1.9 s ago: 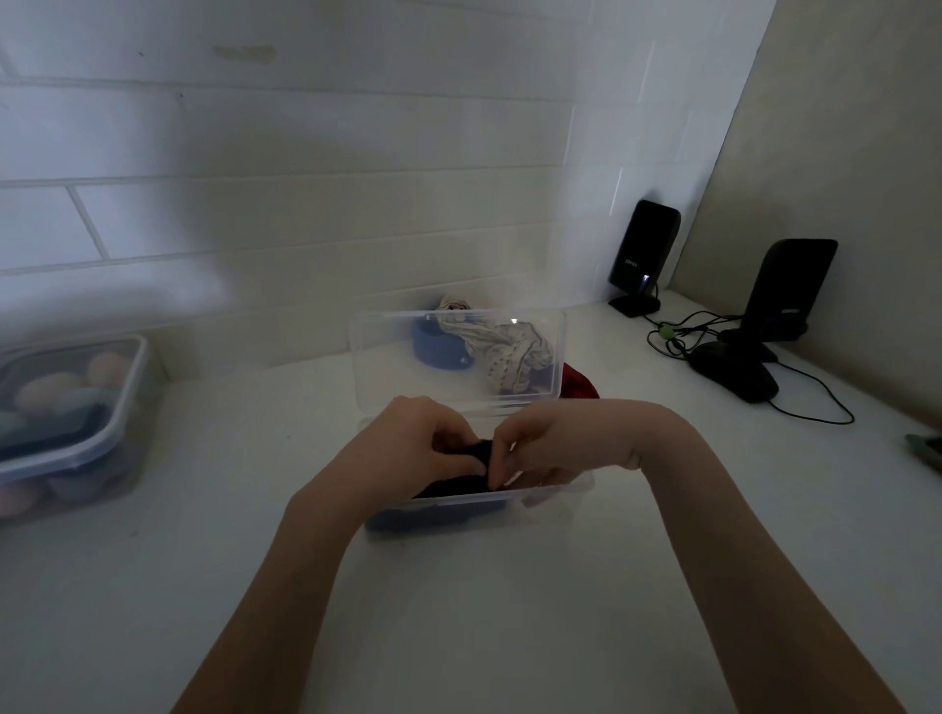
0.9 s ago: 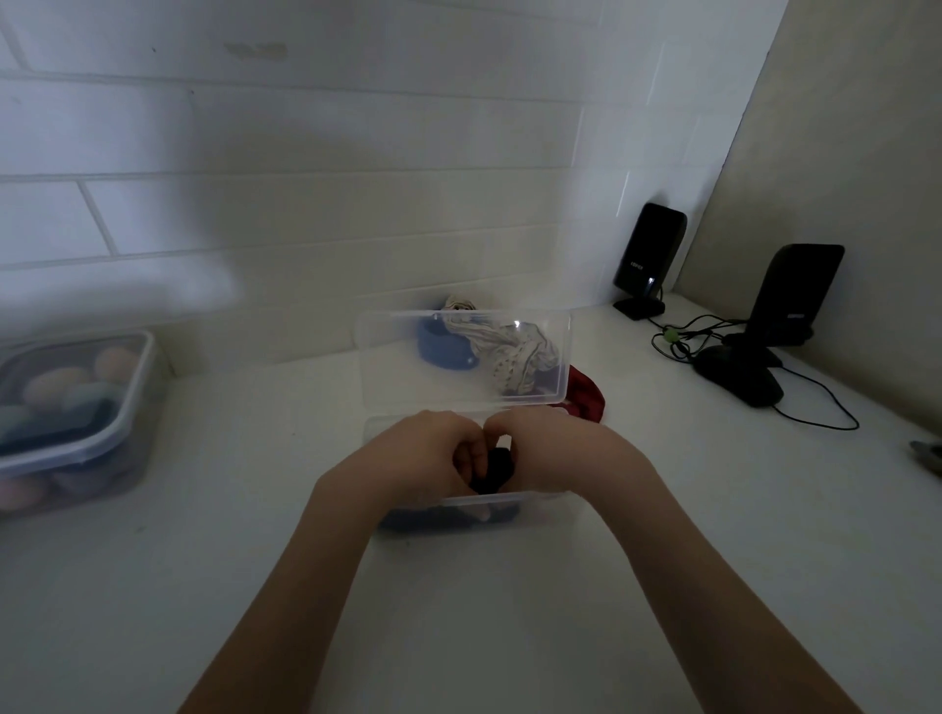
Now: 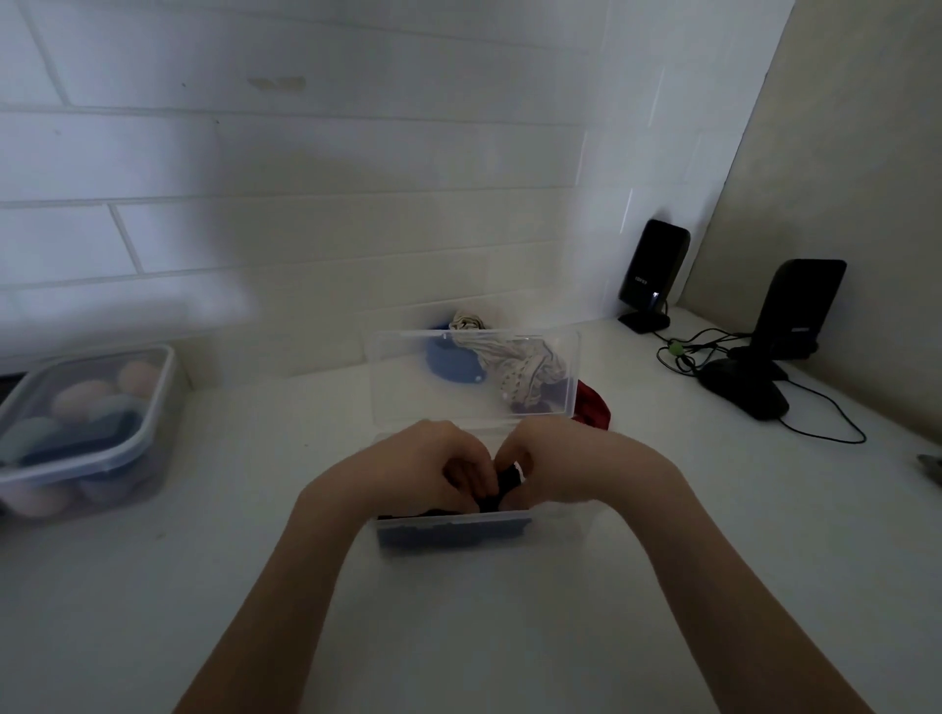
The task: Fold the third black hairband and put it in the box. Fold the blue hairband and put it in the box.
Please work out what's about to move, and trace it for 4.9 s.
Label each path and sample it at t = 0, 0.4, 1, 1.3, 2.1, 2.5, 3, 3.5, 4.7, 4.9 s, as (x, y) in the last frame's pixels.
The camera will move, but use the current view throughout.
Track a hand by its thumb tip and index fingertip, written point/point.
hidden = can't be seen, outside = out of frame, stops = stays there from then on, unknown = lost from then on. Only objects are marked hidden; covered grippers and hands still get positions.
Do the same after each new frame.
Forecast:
black hairband: (500, 487) (512, 460) stops
blue hairband: (455, 358) (455, 358) (441, 361) (399, 323) (510, 327) (535, 322) (513, 336) (507, 352) (601, 398) (590, 445)
left hand: (474, 507)/(496, 492) (309, 358)/(349, 347) (437, 371)/(433, 348) (392, 309)/(398, 315) (519, 288)/(533, 270) (569, 362)/(535, 316) (542, 375)/(533, 342) (503, 328)/(523, 327) (549, 394)/(537, 400) (539, 448)/(542, 416)
right hand: (496, 498)/(485, 481) (656, 350)/(650, 366) (547, 401)/(539, 402) (561, 371)/(540, 371) (492, 309)/(498, 255) (541, 300)/(523, 278) (494, 317)/(506, 292) (508, 327)/(496, 285) (601, 383)/(597, 362) (587, 424)/(581, 406)

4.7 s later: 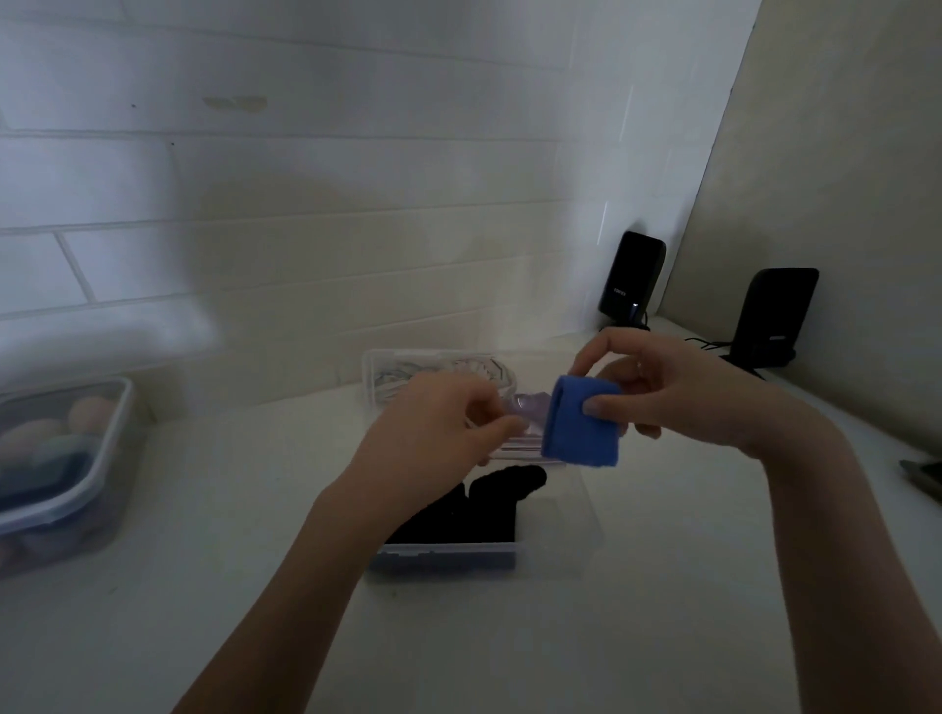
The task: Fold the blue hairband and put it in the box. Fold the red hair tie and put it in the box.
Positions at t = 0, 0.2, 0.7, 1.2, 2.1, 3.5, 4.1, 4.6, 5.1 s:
black hairband: (497, 496) (497, 496) (512, 509) (515, 509) (504, 514) (498, 508) stops
blue hairband: (581, 421) (573, 469) (553, 478) (561, 484) (544, 512) stops
left hand: (527, 418)/(516, 426) (520, 475)/(523, 439) (532, 524)/(534, 473) (538, 520)/(535, 476) (509, 523)/(503, 513) (484, 493)/(491, 485) (473, 482)/(485, 470) (429, 455)/(447, 455) (446, 458)/(462, 458)
right hand: (581, 405)/(576, 383) (569, 448)/(562, 428) (544, 460)/(542, 441) (555, 462)/(550, 443) (531, 491)/(541, 480) (535, 474)/(528, 465) (536, 488)/(523, 461) (587, 403)/(595, 389) (549, 446)/(552, 457)

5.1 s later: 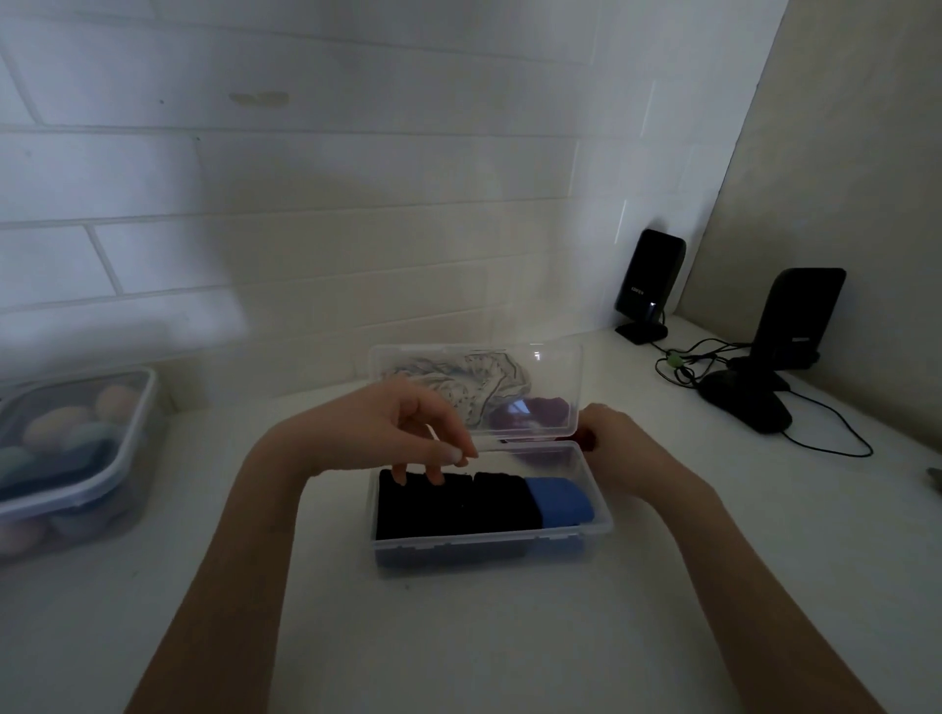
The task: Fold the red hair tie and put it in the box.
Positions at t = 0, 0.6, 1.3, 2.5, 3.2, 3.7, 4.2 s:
red scrunchie hair tie: (545, 425) (609, 414) (516, 371) (434, 485) (431, 500) (434, 506) (441, 493)
left hand: (461, 453)/(476, 454) (516, 412)/(527, 374) (490, 370)/(503, 364) (396, 482)/(412, 441) (406, 488)/(428, 487) (423, 501)/(434, 497) (418, 453)/(418, 457)
right hand: (563, 445)/(565, 455) (599, 349)/(595, 374) (565, 331)/(539, 331) (456, 485)/(463, 454) (444, 513)/(422, 494) (465, 498)/(441, 501) (531, 420)/(512, 412)

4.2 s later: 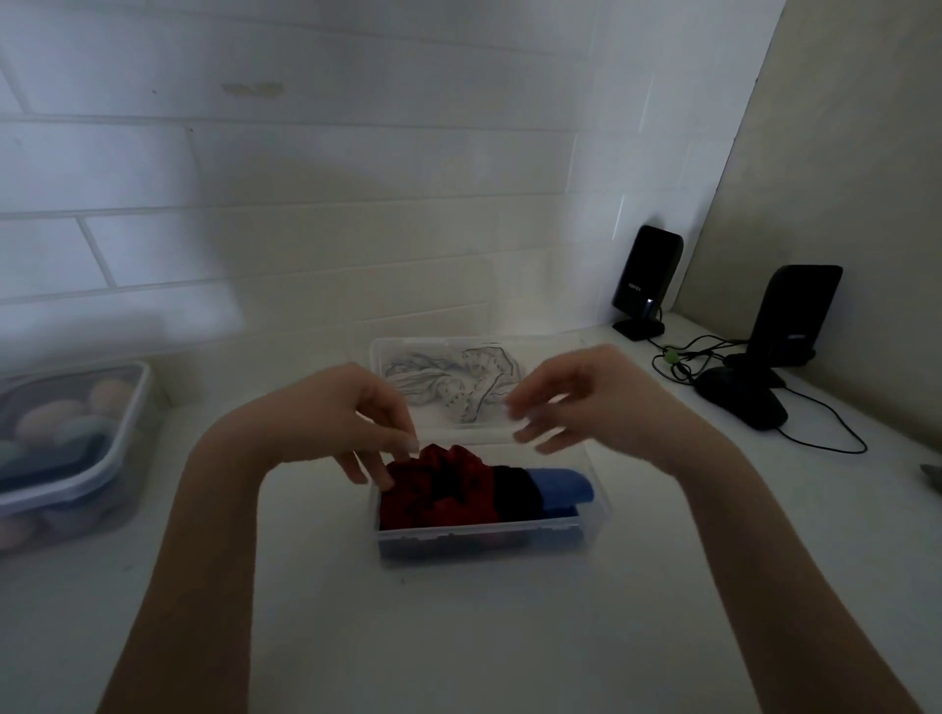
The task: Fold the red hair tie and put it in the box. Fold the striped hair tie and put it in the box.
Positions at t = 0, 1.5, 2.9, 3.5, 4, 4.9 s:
striped cream hair tie: (456, 380) (487, 389) (507, 278) (450, 310) (488, 358) (503, 385)
left hand: (414, 448)/(415, 451) (450, 413)/(437, 428) (487, 369)/(474, 335) (387, 274)/(436, 262) (529, 402)/(529, 352) (502, 379)/(507, 371)
right hand: (528, 416)/(509, 408) (556, 376)/(548, 377) (549, 233)/(546, 223) (533, 323)/(535, 322) (499, 357)/(479, 339) (527, 353)/(520, 359)

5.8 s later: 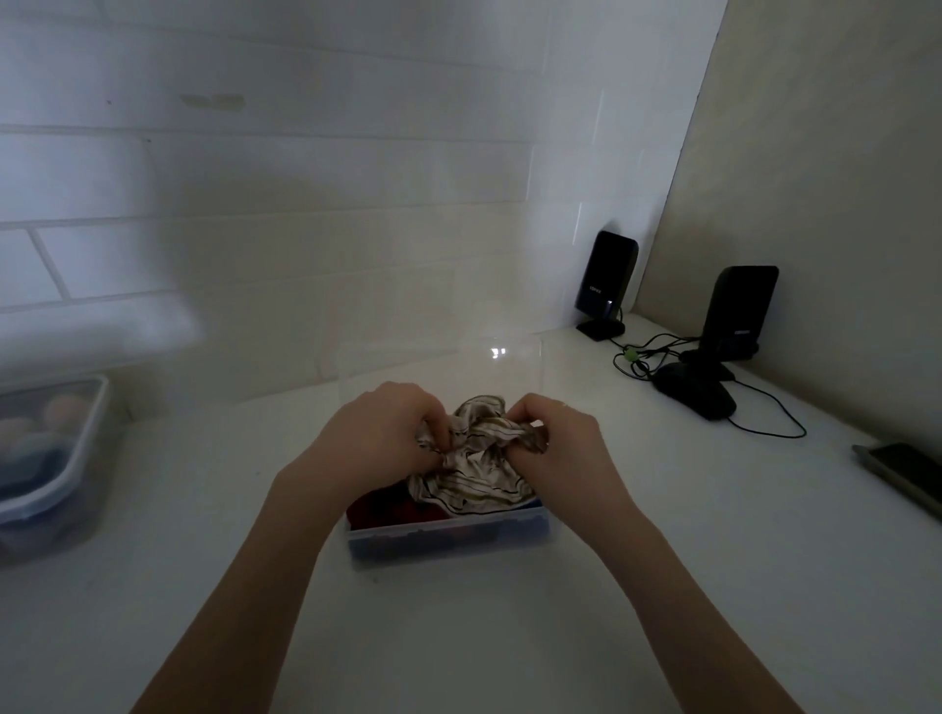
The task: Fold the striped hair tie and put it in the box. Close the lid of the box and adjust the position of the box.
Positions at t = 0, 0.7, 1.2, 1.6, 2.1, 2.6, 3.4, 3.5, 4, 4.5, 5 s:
striped cream hair tie: (480, 458) (493, 467) (484, 483) (482, 484) (479, 488) (480, 477) (445, 482) (442, 482) (468, 474) (451, 475) (471, 475)
left hand: (449, 453)/(450, 447) (459, 498)/(486, 472) (455, 496)/(480, 476) (466, 504)/(469, 496) (422, 483)/(450, 486) (402, 483)/(444, 486) (352, 412)/(358, 404) (349, 409)/(339, 392) (371, 482)/(368, 404) (382, 458)/(384, 423) (369, 472)/(379, 430)
right hand: (510, 437)/(503, 435) (516, 462)/(503, 403) (528, 456)/(486, 468) (483, 491)/(475, 457) (537, 451)/(516, 472) (511, 474)/(495, 459) (462, 500)/(431, 480) (465, 498)/(438, 485) (475, 470)/(455, 455) (450, 499)/(417, 460) (487, 407)/(465, 394)

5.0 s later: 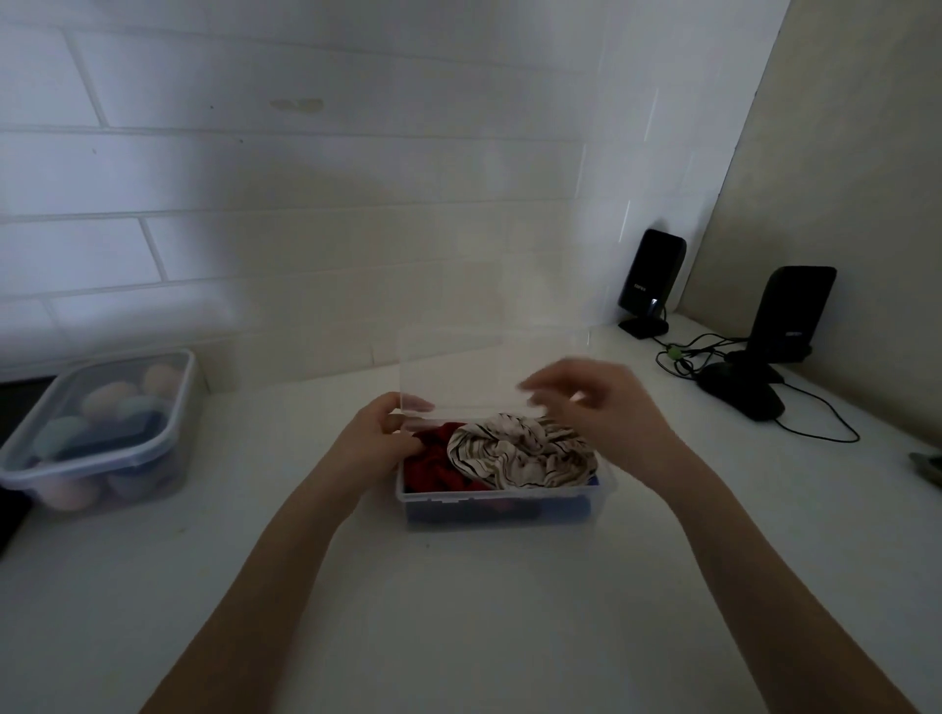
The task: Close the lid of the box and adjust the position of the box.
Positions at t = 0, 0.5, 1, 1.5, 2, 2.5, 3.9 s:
red scrunchie hair tie: (433, 462) (433, 462) (449, 453) (465, 443) (482, 434) (514, 437) (210, 377)
striped cream hair tie: (520, 452) (520, 452) (520, 452) (520, 441) (550, 419) (558, 420) (312, 376)
clear plastic box with hinged lid: (503, 471) (502, 469) (500, 476) (505, 469) (521, 450) (530, 447) (288, 395)
left hand: (422, 448)/(432, 410) (410, 403)/(434, 363) (467, 480)/(487, 456) (467, 509)/(469, 429) (497, 490)/(446, 357) (505, 490)/(483, 403) (253, 425)/(278, 403)
right hand: (537, 390)/(517, 377) (603, 342)/(576, 358) (544, 464)/(537, 440) (552, 500)/(556, 431) (595, 409)/(563, 414) (592, 419)/(573, 414) (353, 384)/(371, 368)

